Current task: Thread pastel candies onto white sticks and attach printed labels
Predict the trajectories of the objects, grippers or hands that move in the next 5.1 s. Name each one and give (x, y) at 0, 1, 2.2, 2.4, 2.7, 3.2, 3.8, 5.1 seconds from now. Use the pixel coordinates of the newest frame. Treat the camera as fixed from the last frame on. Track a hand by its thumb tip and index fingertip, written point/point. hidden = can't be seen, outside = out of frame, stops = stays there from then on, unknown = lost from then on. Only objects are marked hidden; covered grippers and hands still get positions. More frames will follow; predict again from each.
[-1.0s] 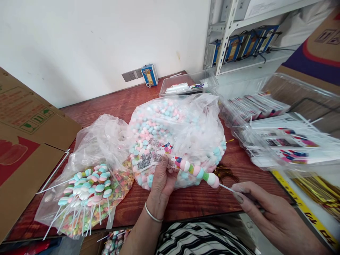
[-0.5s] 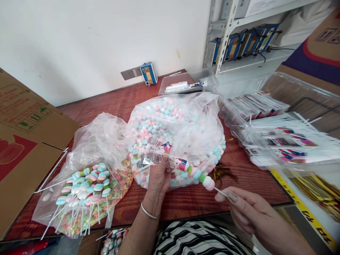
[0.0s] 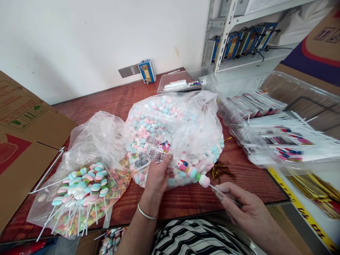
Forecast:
pastel candy skewer with pink end: (191, 172) (183, 168) (179, 169) (179, 169) (181, 166) (182, 166) (183, 164) (180, 165)
clear printed candy wrapper: (167, 159) (164, 156) (164, 153) (164, 153) (166, 153) (166, 152) stops
left hand: (172, 154)/(168, 156) (171, 149)/(168, 153) (166, 147)/(172, 156) (169, 148)/(175, 157) (171, 149)/(177, 157) (173, 150)/(178, 157) (176, 150)/(180, 149) (171, 144)/(173, 145)
right hand: (216, 194)/(213, 199) (204, 191)/(199, 187) (199, 190)/(193, 183) (198, 190)/(194, 185) (199, 183)/(196, 196) (197, 185)/(196, 181) (194, 181)/(195, 189) (198, 179)/(193, 190)

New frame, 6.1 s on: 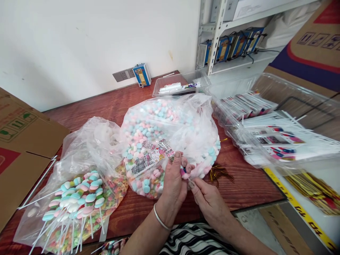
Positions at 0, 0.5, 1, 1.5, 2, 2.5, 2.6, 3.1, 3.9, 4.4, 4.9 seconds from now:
pastel candy skewer with pink end: (182, 170) (176, 167) (175, 166) (175, 169) (175, 167) (173, 168) (172, 170) (170, 165) (170, 168) (173, 167) (177, 151)
clear printed candy wrapper: (173, 156) (167, 155) (166, 156) (168, 159) (168, 160) (165, 160) (163, 162) (164, 159) (166, 162) (168, 158) (175, 147)
left hand: (178, 150)/(181, 154) (169, 146)/(172, 150) (170, 147)/(171, 149) (165, 151)/(174, 154) (160, 148)/(167, 144) (165, 146)/(169, 147) (161, 145)/(166, 144) (159, 148)/(167, 148) (165, 143)/(166, 143) (174, 150)/(177, 150) (183, 158)/(187, 158)
right hand: (190, 183)/(191, 195) (193, 184)/(190, 197) (192, 182)/(188, 195) (192, 186)/(191, 192) (194, 179)/(191, 190) (189, 183)/(191, 196) (189, 184)/(191, 197) (186, 184)/(188, 193) (187, 185)/(189, 196) (185, 181)/(185, 190) (191, 178)/(189, 182)

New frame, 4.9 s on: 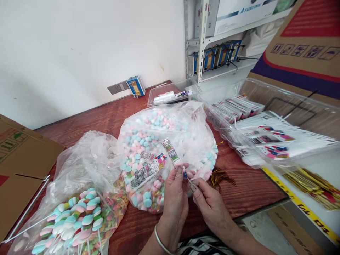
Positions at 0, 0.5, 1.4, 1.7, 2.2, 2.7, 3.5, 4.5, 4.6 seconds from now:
pastel candy skewer with pink end: (175, 159) (179, 162) (182, 180) (184, 181) (183, 179) (195, 175) (194, 166) (193, 163) (195, 165)
clear printed candy wrapper: (173, 155) (176, 159) (183, 177) (185, 178) (185, 177) (197, 174) (196, 164) (194, 160) (197, 162)
gold twist tie: hidden hidden (219, 185) (224, 192) (223, 189) (192, 181) (188, 174) (191, 174) (190, 177)
left hand: (182, 166)/(186, 165) (189, 173)/(192, 168) (182, 191)/(183, 192) (179, 191)/(181, 192) (179, 189)/(181, 190) (183, 183)/(191, 180) (184, 175)/(189, 172) (190, 174)/(189, 174) (191, 179)/(192, 174)
right hand: (192, 186)/(190, 191) (195, 177)/(195, 187) (221, 187)/(218, 190) (226, 185)/(223, 188) (226, 182)/(220, 182) (204, 185)/(195, 179) (194, 179)/(193, 182) (191, 175)/(193, 178) (192, 176)/(193, 178)

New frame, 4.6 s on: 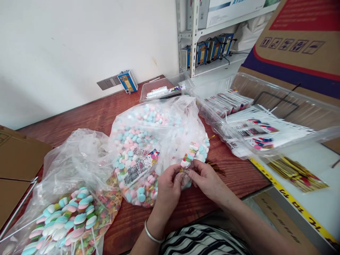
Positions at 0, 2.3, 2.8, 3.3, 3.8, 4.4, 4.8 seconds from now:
clear printed candy wrapper: (139, 169) (141, 167) (141, 166) (147, 161) (150, 170) stops
right hand: (184, 169)/(185, 171) (152, 158)/(150, 157) (151, 152)/(151, 156) (151, 160)/(153, 157) (162, 160)/(169, 169) (173, 154)/(173, 172) (163, 174)/(158, 173)

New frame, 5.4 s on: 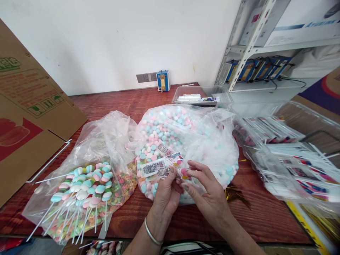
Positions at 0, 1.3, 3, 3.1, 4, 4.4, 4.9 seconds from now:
clear printed candy wrapper: (175, 173) (162, 177) hidden hidden (155, 169) (170, 169) (170, 170)
pastel candy skewer with blue end: (81, 171) (81, 171) hidden hidden (181, 160) (209, 177) (208, 183)
left hand: (176, 167)/(175, 171) (162, 172)/(163, 173) unknown
right hand: (186, 183)/(183, 176) (168, 194)/(167, 181) (41, 182)/(45, 172) (70, 168)/(72, 159) (216, 195)/(206, 193) (251, 219)/(238, 216) (254, 224)/(242, 225)

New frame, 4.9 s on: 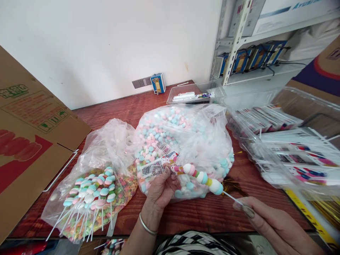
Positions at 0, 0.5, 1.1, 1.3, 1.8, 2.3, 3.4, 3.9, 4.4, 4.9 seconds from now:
clear printed candy wrapper: (164, 169) (166, 171) (167, 162) (170, 158) (170, 158) (172, 156) (172, 153) (176, 155) (180, 152) (175, 153)
pastel candy skewer with blue end: (203, 178) (204, 189) (193, 188) (189, 182) (185, 178) (183, 175) (185, 168) (186, 170) (190, 169) (186, 170)
left hand: (169, 167)/(169, 168) (172, 171)/(170, 169) (177, 162)/(175, 161) (177, 156)/(175, 157) (174, 155)/(175, 159) (177, 156)/(179, 160) (175, 149)/(177, 147) (180, 150)/(189, 151) (183, 153)/(195, 160) (179, 147)/(182, 147)
right hand: (243, 212)/(234, 214) (255, 228)/(238, 216) (229, 220)/(219, 233) (219, 213)/(211, 223) (210, 209)/(208, 215) (205, 199)/(200, 211) (204, 194)/(201, 206) (203, 190)/(197, 201) (202, 194)/(201, 206) (204, 197)/(199, 190)

